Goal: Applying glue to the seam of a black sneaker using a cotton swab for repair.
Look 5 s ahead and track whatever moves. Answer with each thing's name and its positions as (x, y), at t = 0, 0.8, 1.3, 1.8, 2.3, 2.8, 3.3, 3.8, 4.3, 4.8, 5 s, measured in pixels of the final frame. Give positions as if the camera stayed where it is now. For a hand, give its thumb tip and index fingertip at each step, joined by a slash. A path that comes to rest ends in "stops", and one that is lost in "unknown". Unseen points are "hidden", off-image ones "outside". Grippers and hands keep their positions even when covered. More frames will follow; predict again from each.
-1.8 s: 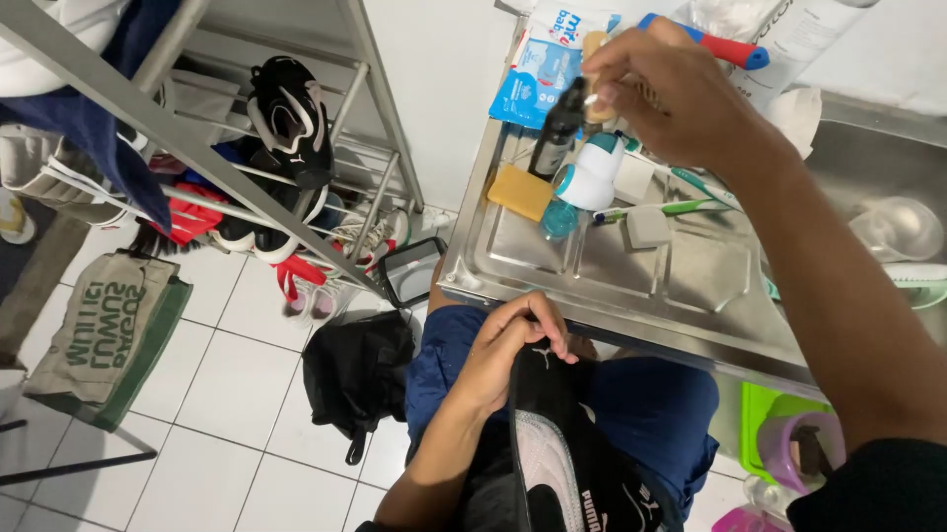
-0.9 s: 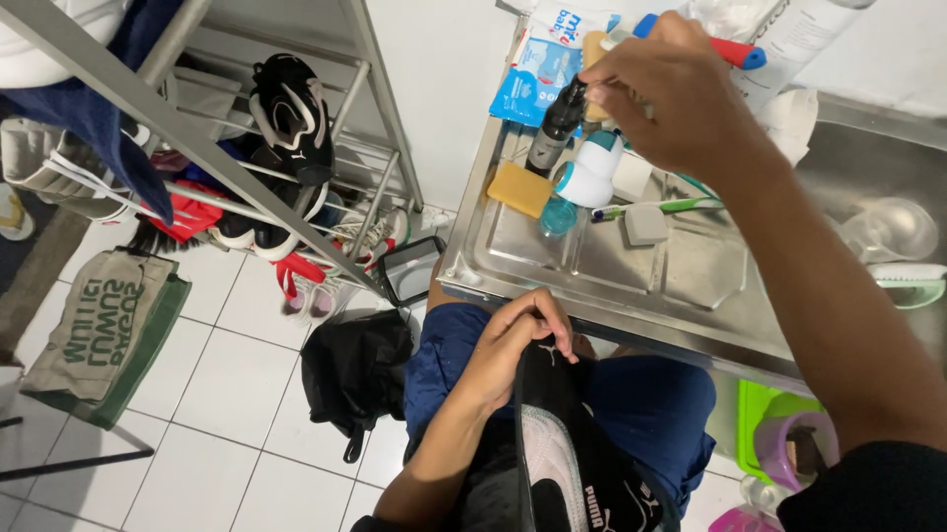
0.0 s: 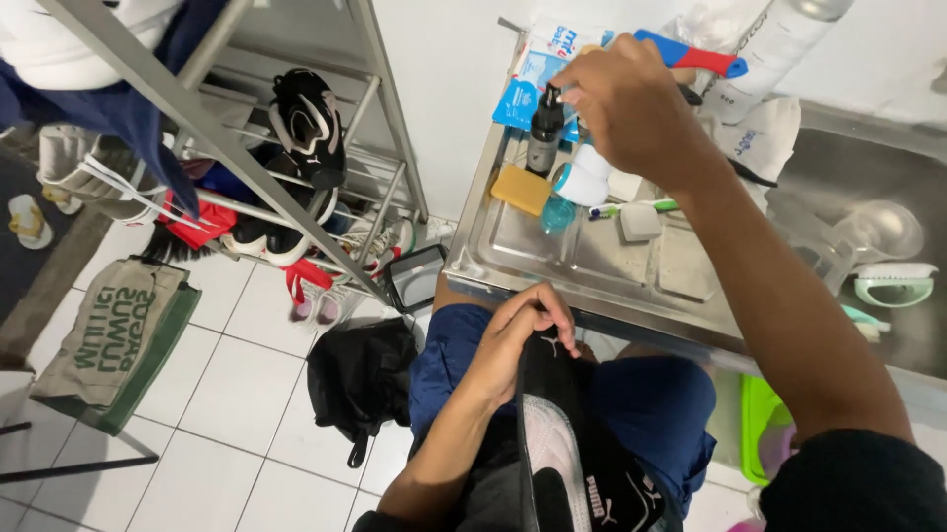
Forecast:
black Puma sneaker with pale pink stripe: (576, 443) (600, 512) outside outside outside stops
white cotton swab: (562, 98) (633, 291) (691, 450) (623, 491) (613, 505) (615, 483) (609, 486) (616, 482) (617, 504) (622, 482) (622, 480)
left hand: (551, 316)/(562, 329) (582, 350)/(575, 356) (624, 369)/(611, 377) (629, 377)/(623, 382) stops
right hand: (575, 88)/(558, 89) (681, 482)/(682, 496) (707, 445)/(685, 438) (627, 488)/(640, 484) (620, 492)/(633, 506) (631, 477)/(633, 480) (621, 485)/(631, 491) (630, 471)/(632, 480) (622, 491)/(633, 495) (632, 460)/(640, 477) (632, 464)/(640, 476)

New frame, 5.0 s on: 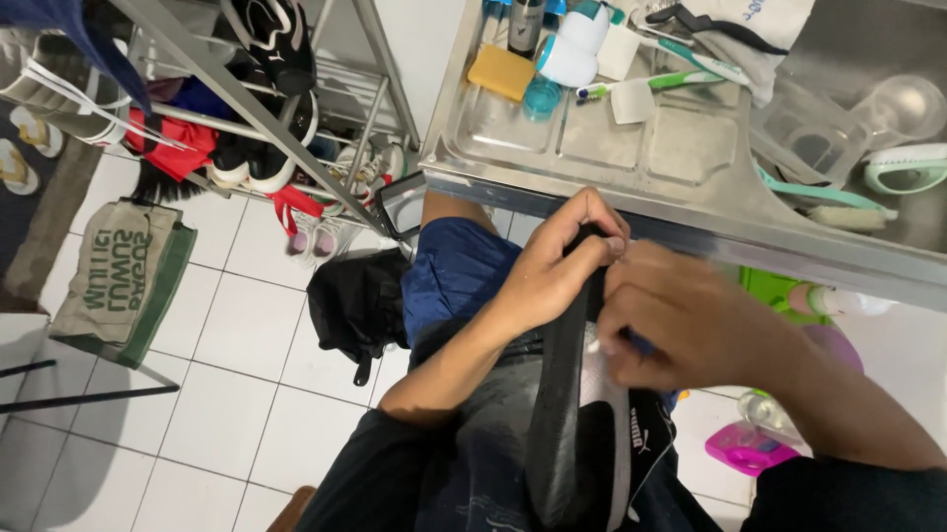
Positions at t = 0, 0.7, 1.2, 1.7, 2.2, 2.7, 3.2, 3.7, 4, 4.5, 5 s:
white cotton swab: (598, 344) (593, 355) (597, 340) (596, 356) (595, 342) (587, 366) (597, 339) (589, 353) (593, 349) (597, 346) (587, 359)
right hand: (609, 330)/(616, 338) (603, 338)/(612, 352) (606, 329)/(617, 336) (612, 344)/(619, 356) (603, 326)/(614, 331) (588, 353)/(622, 349) (593, 328)/(616, 322) (593, 344)/(619, 338) (594, 339)/(620, 334) (590, 336)/(621, 330) (579, 345)/(606, 344)

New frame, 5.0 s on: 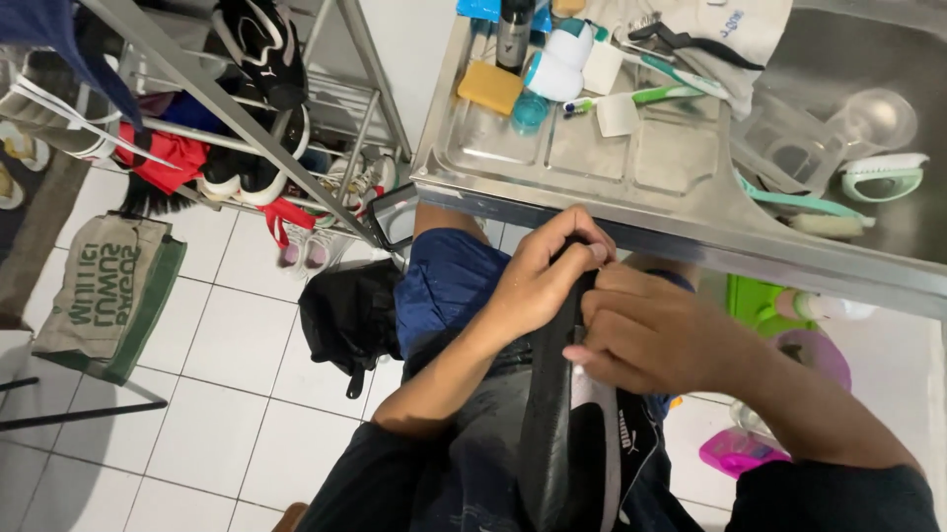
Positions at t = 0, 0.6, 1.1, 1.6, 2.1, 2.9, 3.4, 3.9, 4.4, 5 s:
white cotton swab: (579, 368) (583, 368) (591, 350) (582, 361) (585, 354) (582, 363) (590, 353) (586, 359) stops
right hand: (570, 355)/(597, 353) (576, 350)/(608, 355) (584, 335)/(613, 331) (577, 352)/(605, 341) (579, 340)/(608, 337) (575, 352)/(604, 344) (579, 326)/(614, 336) (577, 347)/(606, 341) (574, 352)/(603, 353) (569, 344)/(607, 336)

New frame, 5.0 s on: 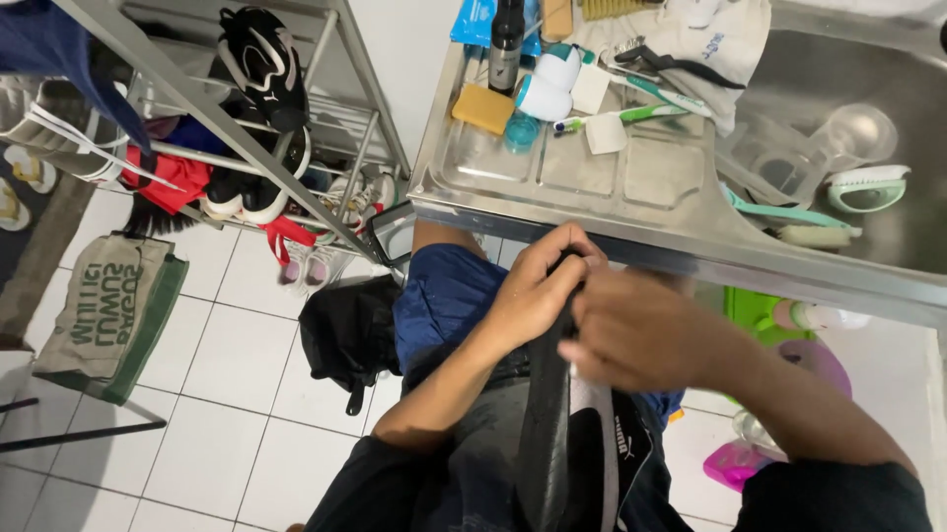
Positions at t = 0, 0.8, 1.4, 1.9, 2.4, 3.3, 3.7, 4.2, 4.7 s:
white cotton swab: (574, 369) (576, 359) (583, 358) (576, 365) (575, 374) (583, 353) (584, 352) (578, 359) (580, 367)
right hand: (562, 353)/(599, 344) (577, 348)/(595, 339) (586, 343)/(602, 337) (578, 356)/(591, 347) (576, 370)/(583, 361) (580, 339)/(603, 338) (583, 340)/(604, 337) (576, 348)/(602, 345) (576, 353)/(601, 354)

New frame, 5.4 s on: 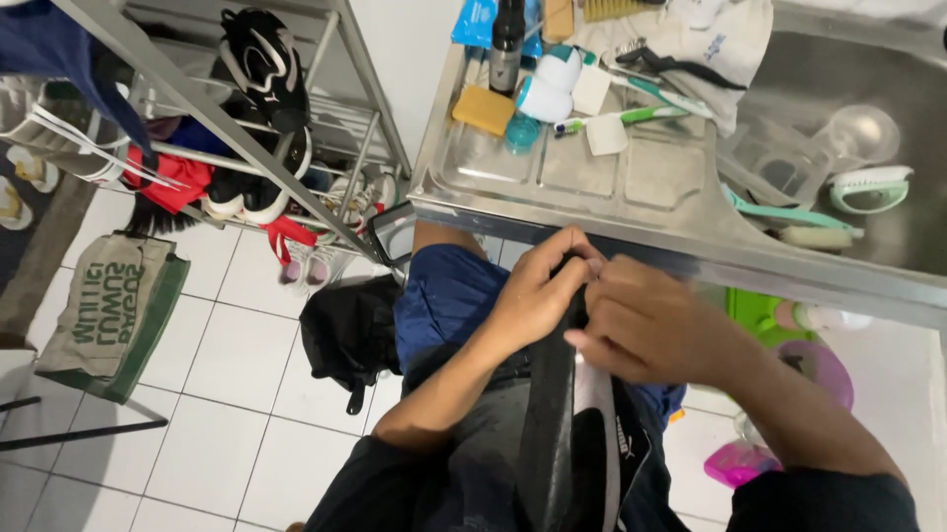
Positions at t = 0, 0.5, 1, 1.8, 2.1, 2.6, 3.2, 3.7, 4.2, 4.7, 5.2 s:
white cotton swab: (580, 358) (577, 371) (576, 376) (577, 365) (600, 362) (650, 319) (603, 343) (596, 337) stops
left hand: (588, 259)/(598, 269) (593, 261)/(599, 268) (594, 260)/(598, 266) (594, 256)/(599, 264) (593, 257)/(596, 264) (580, 258)/(577, 270) (592, 262)/(596, 271) stops
right hand: (572, 336)/(602, 341) (564, 356)/(598, 350) (571, 365)/(598, 356) (575, 357)/(597, 348) (601, 357)/(597, 352) (647, 330)/(651, 320) (596, 341)/(587, 326) (587, 353)/(614, 290) (579, 365)/(605, 295) (577, 366)/(600, 298) (579, 353)/(599, 297)

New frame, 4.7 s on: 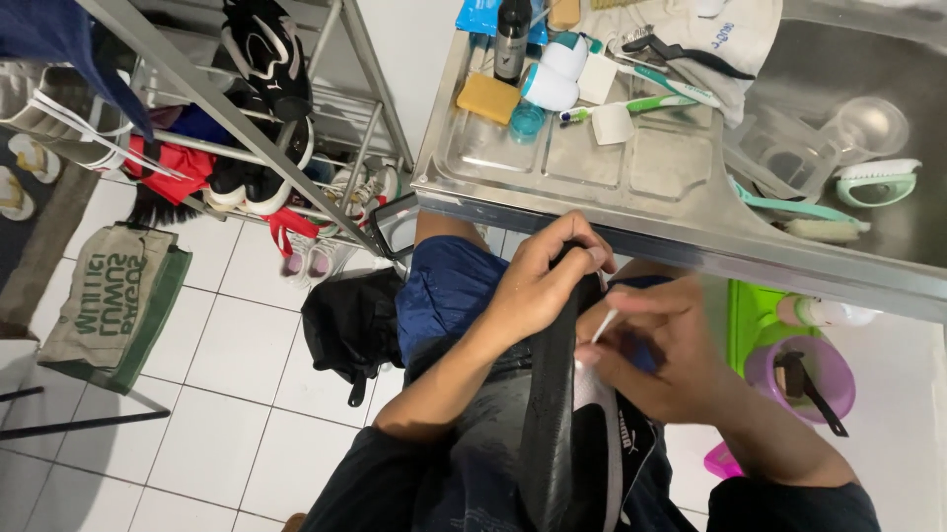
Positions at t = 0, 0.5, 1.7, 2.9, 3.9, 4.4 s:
white cotton swab: (601, 330) (606, 323) (600, 342) (601, 353) (610, 350) (619, 329)
right hand: (583, 356)/(609, 287) (586, 343)/(608, 285) (583, 357)/(587, 313) (577, 372)/(598, 318) (583, 364)/(631, 313) (592, 340)/(642, 289)

